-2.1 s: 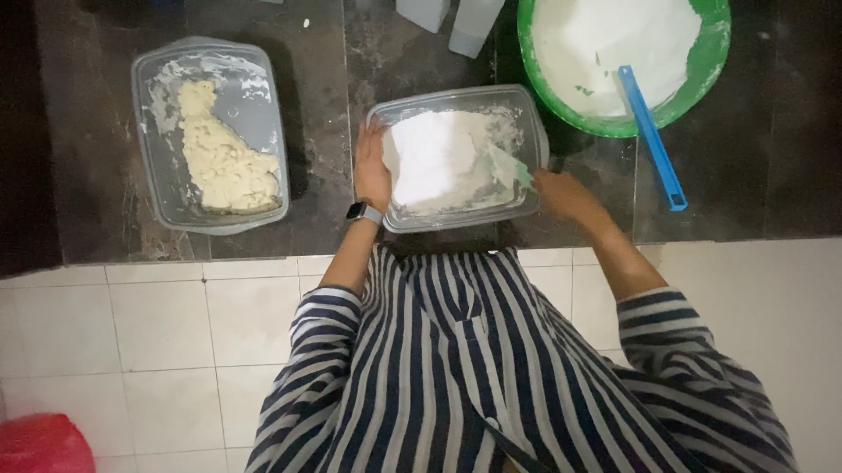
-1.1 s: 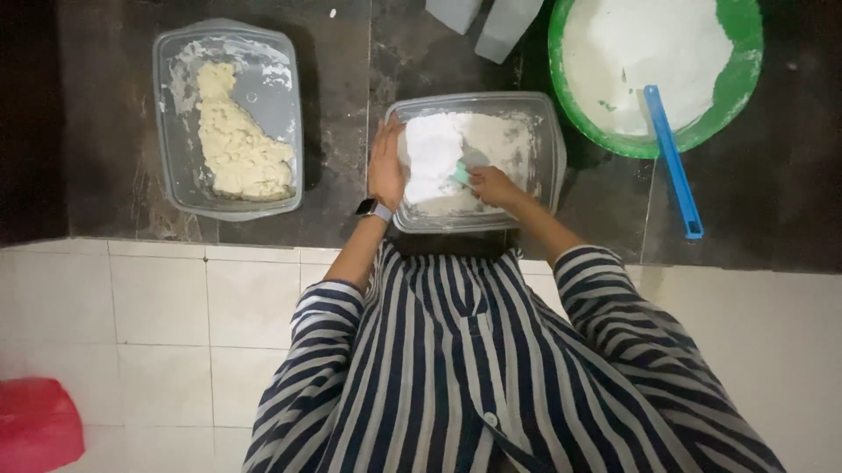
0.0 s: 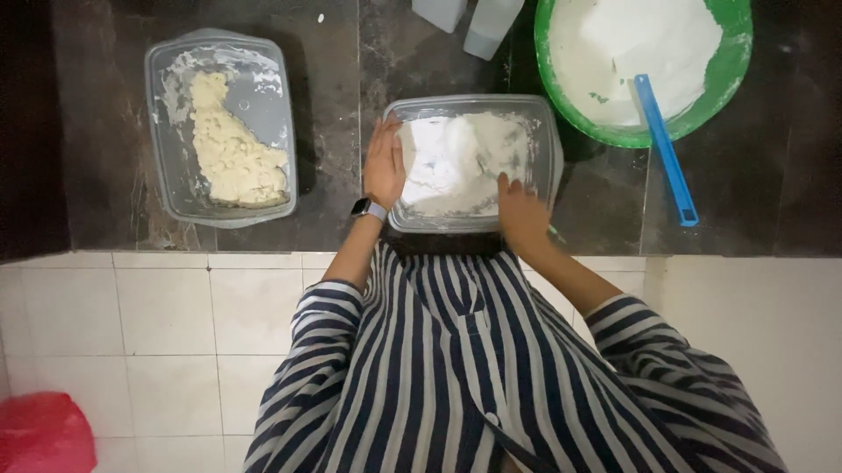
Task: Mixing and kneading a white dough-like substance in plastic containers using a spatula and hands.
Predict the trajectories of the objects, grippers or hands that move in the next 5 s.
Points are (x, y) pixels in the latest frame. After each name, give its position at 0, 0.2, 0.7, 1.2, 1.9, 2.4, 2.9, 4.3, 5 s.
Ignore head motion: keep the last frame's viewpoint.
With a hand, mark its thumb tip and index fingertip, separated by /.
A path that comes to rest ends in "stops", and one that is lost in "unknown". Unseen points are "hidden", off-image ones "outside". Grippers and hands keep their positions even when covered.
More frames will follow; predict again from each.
mint green spatula: (500, 184) (480, 186) (480, 174) (471, 171) (470, 167) (487, 166) stops
translucent plastic water bottle: (492, 25) (492, 25) (492, 25) (492, 25) (492, 25) (492, 25) (492, 25) (526, 193) (530, 196)
right hand: (508, 200)/(506, 176) (494, 203)/(487, 181) (510, 198)/(495, 179) (500, 198)/(478, 170) (497, 194)/(475, 169) (514, 196)/(496, 168) (476, 43)/(538, 18) (516, 182)/(530, 138) (502, 177)/(513, 146)

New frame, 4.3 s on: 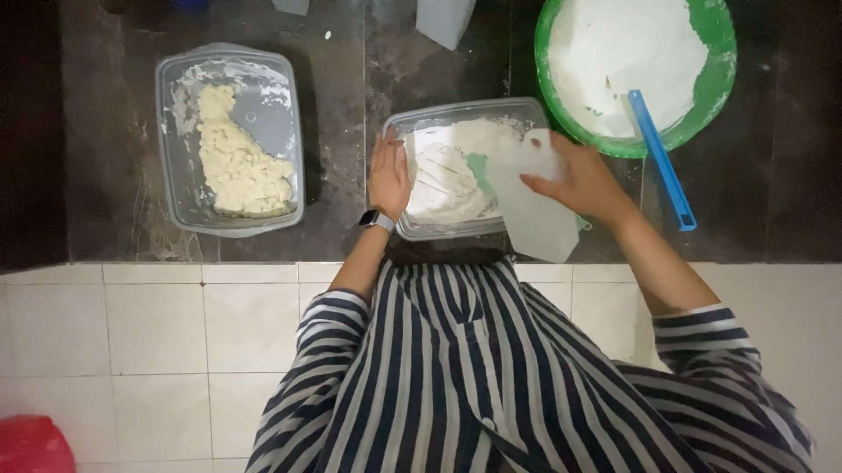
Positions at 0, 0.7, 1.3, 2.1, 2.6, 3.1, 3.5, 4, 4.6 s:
mint green spatula: (484, 176) (484, 176) (484, 176) (484, 176) (484, 176) (503, 178) (477, 158) (527, 172) (473, 180)
translucent plastic water bottle: (533, 197) (534, 201) (535, 203) (532, 6) (510, 18) (498, 46) stops
right hand: (522, 186)/(535, 145) (508, 183)/(517, 154) (510, 185)/(518, 156) (529, 7)/outside (501, 34)/(536, 4) (523, 202)/(527, 195) (492, 171)/(488, 166) (540, 190)/(546, 200) (484, 183)/(475, 174)

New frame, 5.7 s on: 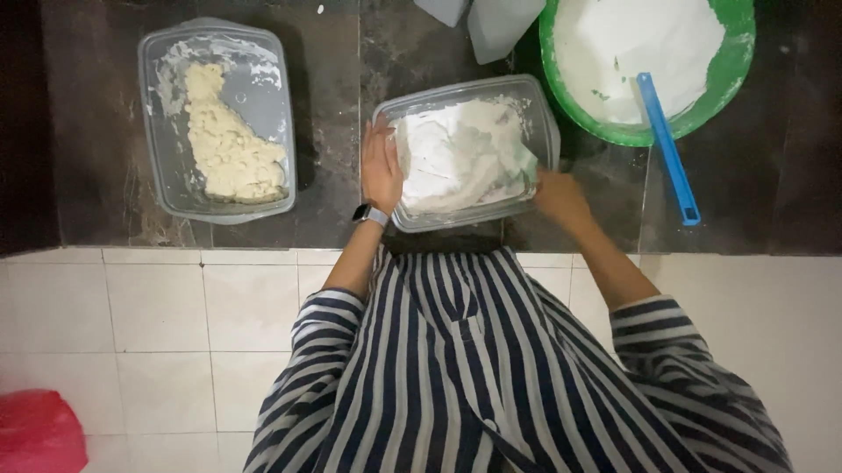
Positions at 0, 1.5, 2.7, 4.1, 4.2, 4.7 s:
clear plastic container of white flour mixture: (464, 152) (462, 154) (445, 144) (450, 143) stops
mint green spatula: (530, 171) (470, 175) (442, 185) (484, 156) (468, 149) (497, 160)
left hand: (391, 139)/(395, 129) (372, 145)/(373, 149) (356, 150)/(359, 156) (362, 146)/(364, 153) stops
right hand: (528, 187)/(528, 181) (497, 178)/(464, 173) (454, 186)/(451, 183) (489, 160)/(502, 157) (472, 152)/(471, 159) (507, 170)/(506, 162)

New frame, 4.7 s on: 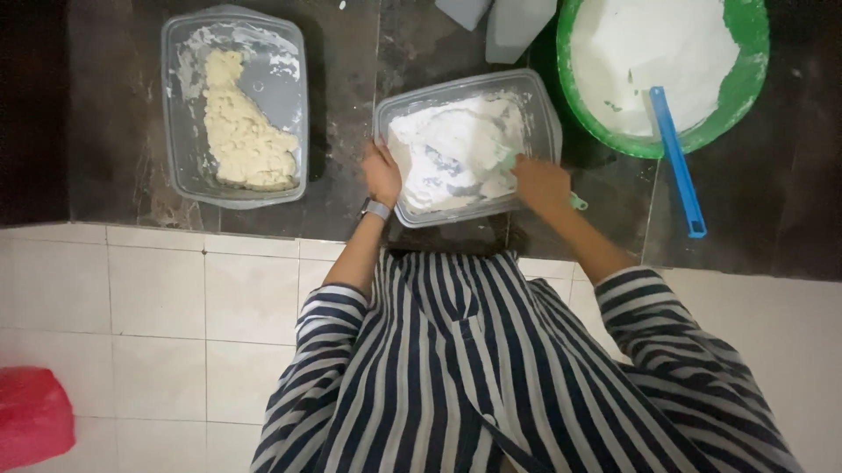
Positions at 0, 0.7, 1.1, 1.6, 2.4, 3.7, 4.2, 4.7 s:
clear plastic container of white flour mixture: (468, 147) (467, 146) (466, 147) (468, 149) (473, 149) (476, 137) (476, 134) (491, 132)
mint green spatula: (510, 162) (537, 161) (535, 156) (513, 183) (458, 186) (487, 121) (487, 130) (496, 139)
left hand: (380, 141)/(378, 145) (382, 141)/(378, 143) (382, 148)/(382, 151) (383, 144)/(382, 148) (384, 144)/(383, 143) (392, 166)/(386, 162) (410, 190)/(408, 193) (414, 143)/(408, 146)
right hand: (520, 172)/(520, 165) (545, 157)/(547, 164) (555, 171)/(554, 181) (530, 186)/(527, 189) (466, 204)/(451, 181) (494, 154)/(497, 127) (484, 173)/(493, 139) (485, 182)/(501, 148)

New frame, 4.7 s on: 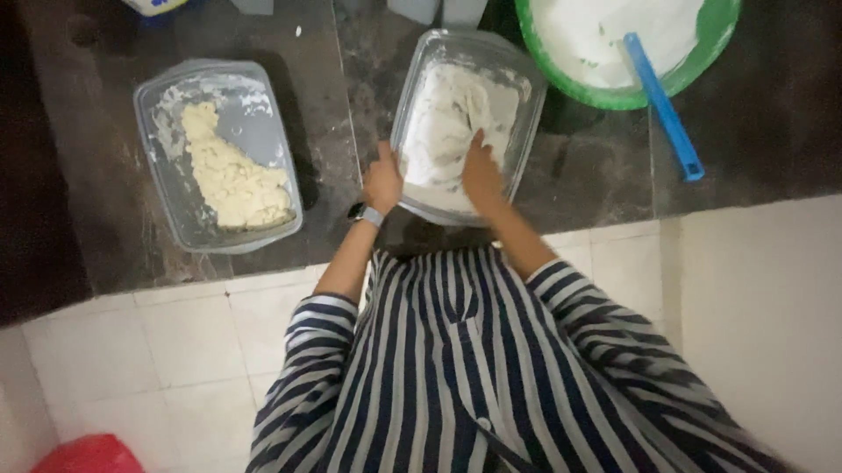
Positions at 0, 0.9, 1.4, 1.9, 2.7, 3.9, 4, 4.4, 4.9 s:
mint green spatula: (475, 129) (488, 119) (477, 156) (464, 157) (470, 127) (443, 149) (442, 143) (453, 157) (454, 157)
left hand: (394, 153)/(389, 156) (419, 181)/(412, 181) (415, 183)/(415, 183) (413, 182)/(415, 182) (412, 173)/(402, 178) (420, 167)/(419, 132) (427, 167)/(413, 128) (419, 179)/(425, 131) (418, 177)/(427, 131)
right hand: (474, 174)/(483, 136) (487, 162)/(494, 118) (482, 200)/(488, 159) (478, 198)/(475, 163) (494, 163)/(485, 120) (475, 181)/(454, 150) (472, 170)/(450, 141) (488, 186)/(457, 154) (498, 183)/(461, 159)

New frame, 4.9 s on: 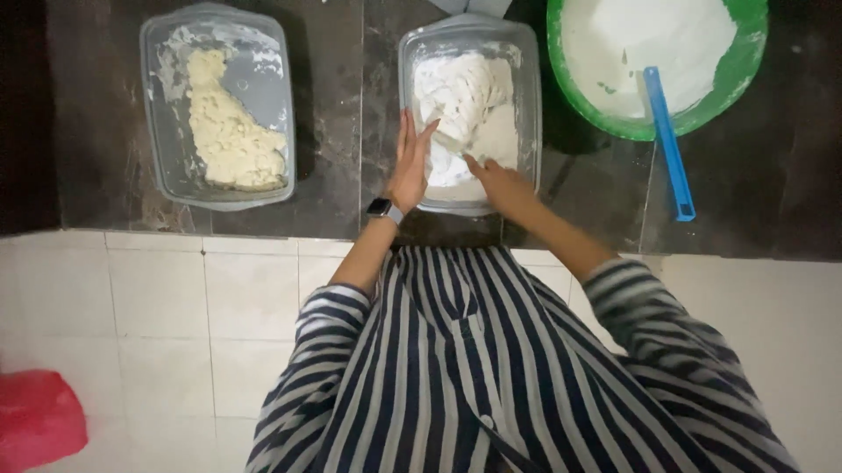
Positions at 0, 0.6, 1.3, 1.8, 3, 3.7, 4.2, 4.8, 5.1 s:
mint green spatula: (459, 151) (460, 156) (484, 212) (484, 212) (484, 212) (484, 212) (484, 212) (471, 167) (474, 162)
left hand: (419, 168)/(436, 122) (429, 157)/(436, 122) (469, 127)/(471, 111) (485, 115)/(502, 93) (508, 116)/(523, 92) (504, 124)/(516, 97) (487, 125)/(516, 99) (449, 125)/(460, 103) (434, 126)/(452, 105)
right hand: (497, 188)/(466, 157) (495, 184)/(464, 157) (408, 210)/(423, 155) (408, 205)/(433, 146) (418, 208)/(414, 186) (439, 202)/(431, 179) (455, 197)/(460, 164) (473, 182)/(477, 161) (489, 172)/(483, 159)

